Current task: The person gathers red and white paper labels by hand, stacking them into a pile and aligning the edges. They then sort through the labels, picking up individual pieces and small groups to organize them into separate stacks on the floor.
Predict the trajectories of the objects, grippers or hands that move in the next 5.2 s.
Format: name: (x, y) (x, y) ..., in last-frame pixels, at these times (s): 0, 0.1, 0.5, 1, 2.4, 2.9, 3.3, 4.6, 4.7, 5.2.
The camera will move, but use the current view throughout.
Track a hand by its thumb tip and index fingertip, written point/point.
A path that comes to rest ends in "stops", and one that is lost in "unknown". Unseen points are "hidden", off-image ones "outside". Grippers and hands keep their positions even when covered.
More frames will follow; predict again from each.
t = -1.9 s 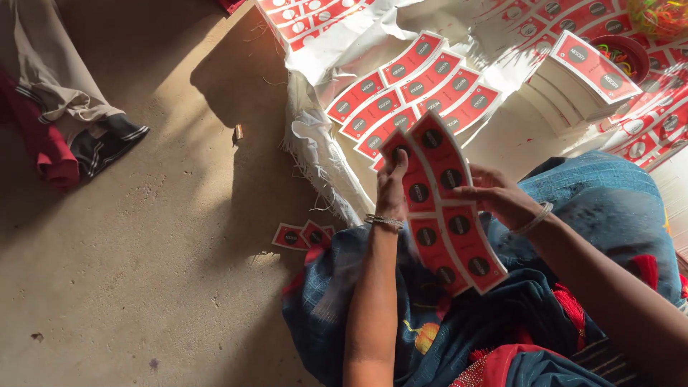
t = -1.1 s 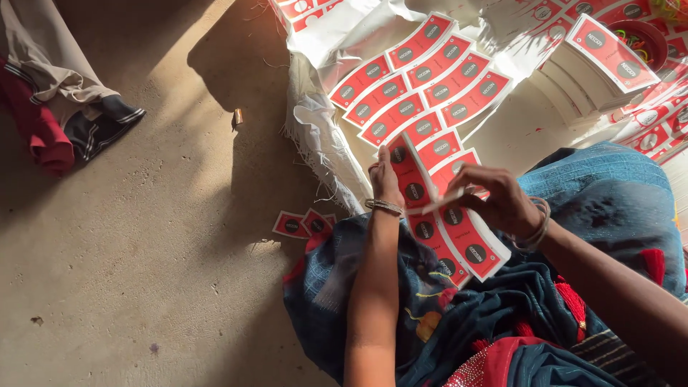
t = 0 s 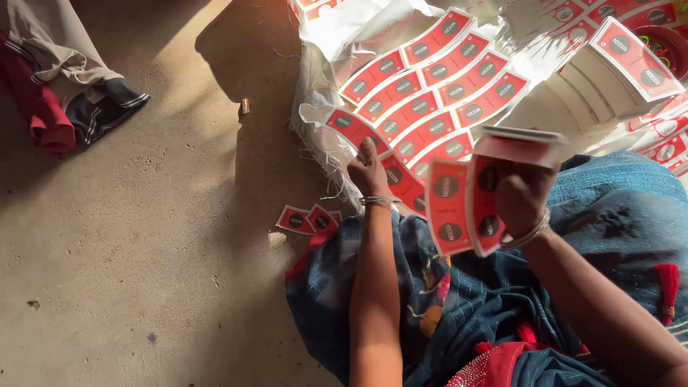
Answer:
red and white label bunch: (378, 161) (384, 161) (389, 159) (413, 173) (410, 174) (410, 174) (412, 175) (448, 181) (452, 177) (451, 214)
red and white label strip: (500, 177) (505, 141) (474, 117) (446, 130) (475, 110) (480, 106) stops
left hand: (373, 134)/(382, 148) (368, 133)/(380, 145) (387, 135)/(388, 124) (412, 141)/(422, 138) (415, 159)/(419, 147) (408, 148)/(416, 151) (410, 150)/(417, 147) (460, 174)/(469, 163) (464, 177)/(477, 162) (438, 150)/(468, 151)
right hand: (499, 160)/(496, 138) (500, 131)/(498, 112) (466, 115)/(471, 105) (441, 135)/(446, 124) (465, 101)/(493, 72) (425, 81)/(431, 78) (401, 131)/(410, 92) (454, 103)/(453, 93) (466, 101)/(467, 81) (482, 173)/(458, 177)

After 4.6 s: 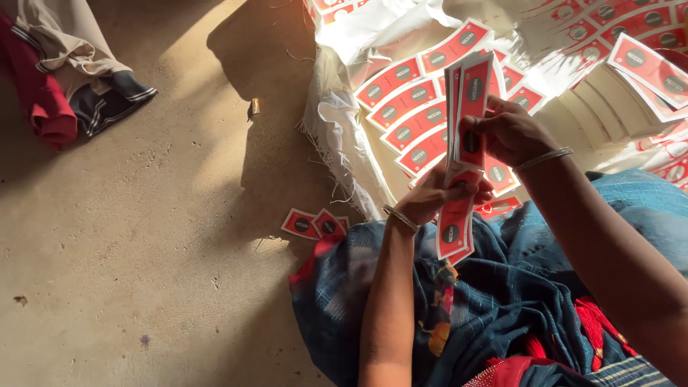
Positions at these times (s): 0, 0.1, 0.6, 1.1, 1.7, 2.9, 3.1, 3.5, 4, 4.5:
red and white label bunch: (459, 188) (464, 185) (462, 221) (471, 227) (458, 206) (452, 194) (450, 196) (452, 187) (574, 134) (642, 79)
left hand: (473, 182)/(482, 171) (476, 184)/(489, 171) (450, 158)/(479, 160) (432, 160)/(478, 159) (424, 157)/(447, 152) (423, 158)/(446, 145) (420, 158)/(440, 145) (438, 159)/(440, 132) (508, 186)/(483, 139) (473, 167)/(457, 142)
right hand: (468, 113)/(467, 103) (481, 111)/(482, 92) (497, 181)/(473, 183) (471, 203)/(439, 193) (508, 190)/(496, 179) (447, 235)/(463, 200) (461, 211)/(467, 184) (476, 203)/(469, 198) (591, 123)/(582, 111) (632, 73)/(658, 49)

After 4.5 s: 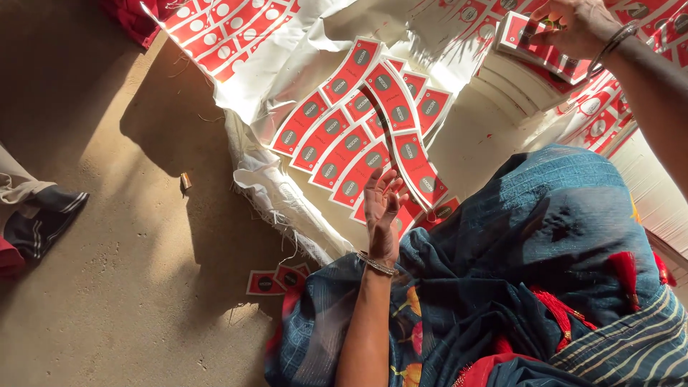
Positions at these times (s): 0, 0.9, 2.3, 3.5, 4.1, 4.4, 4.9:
red and white label strip: (405, 131) (405, 131) (394, 238) (397, 244) (439, 212) (571, 48) (534, 43)
left hand: (397, 196)/(382, 168) (399, 191)/(390, 177) (347, 177)/(354, 167) (388, 214)/(374, 189) (401, 222)/(384, 170) (369, 197)/(362, 170) (410, 191)/(405, 174)
right hand: (532, 46)/(548, 17) (461, 132)/(479, 118) (485, 250)/(460, 250) (432, 226)/(414, 221) (446, 207)/(446, 204) (574, 43)/(579, 14) (516, 89)/(549, 36)

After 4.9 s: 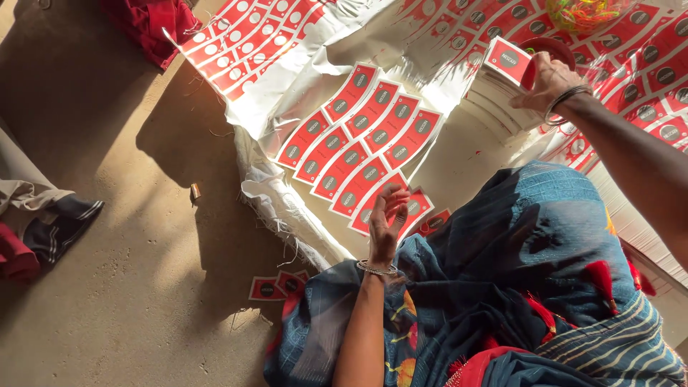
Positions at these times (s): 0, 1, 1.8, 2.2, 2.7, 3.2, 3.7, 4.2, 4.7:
thick stack of labels: (516, 73) (495, 93) (392, 172) (346, 199) (358, 178) (358, 187) (356, 193) (352, 204) (349, 187)
left hand: (405, 202)/(402, 186) (489, 104)/(473, 113) (311, 236)/(319, 207) (309, 220)/(304, 201) (374, 211)/(335, 163) (379, 218)/(340, 167) (376, 220)/(338, 170) (377, 216)/(332, 172) (282, 202)/(274, 182)
right hand: (506, 108)/(536, 60) (491, 86)/(489, 110) (406, 207)/(373, 146) (379, 206)/(342, 173) (381, 159)/(383, 115) (400, 144)/(383, 135) (410, 154)/(396, 140) (372, 219)/(348, 151) (387, 200)/(370, 153)

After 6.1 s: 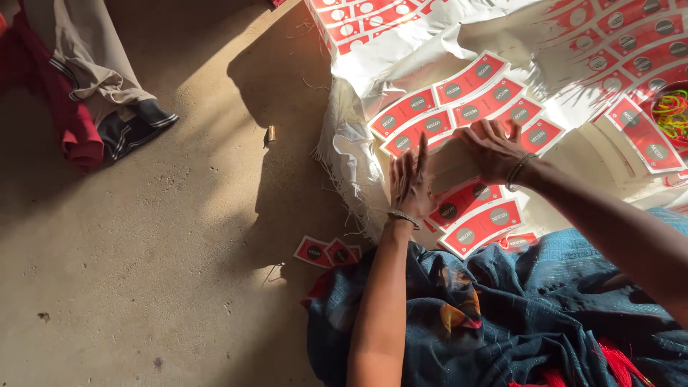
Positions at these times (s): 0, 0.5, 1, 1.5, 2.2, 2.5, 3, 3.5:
thick stack of labels: (451, 163) (453, 152) (447, 156) (483, 154) (462, 182) (453, 183) (441, 180) (440, 170)
small stack of labels: (645, 135) (645, 135) (645, 135) (645, 135) (648, 122) (642, 126) (551, 107) (492, 137)
left hand: (449, 190)/(417, 130) (452, 179)/(400, 110) (447, 188)/(418, 134) (475, 189)/(413, 121) (451, 183)/(441, 161) (441, 181)/(436, 160) (428, 175)/(431, 158) (428, 158)/(424, 157)
right hand: (478, 178)/(453, 129) (486, 178)/(475, 126) (485, 182)/(469, 131) (501, 198)/(509, 142) (625, 148)/(664, 128) (630, 151)/(670, 125) (550, 118)/(565, 103) (505, 142)/(496, 131)

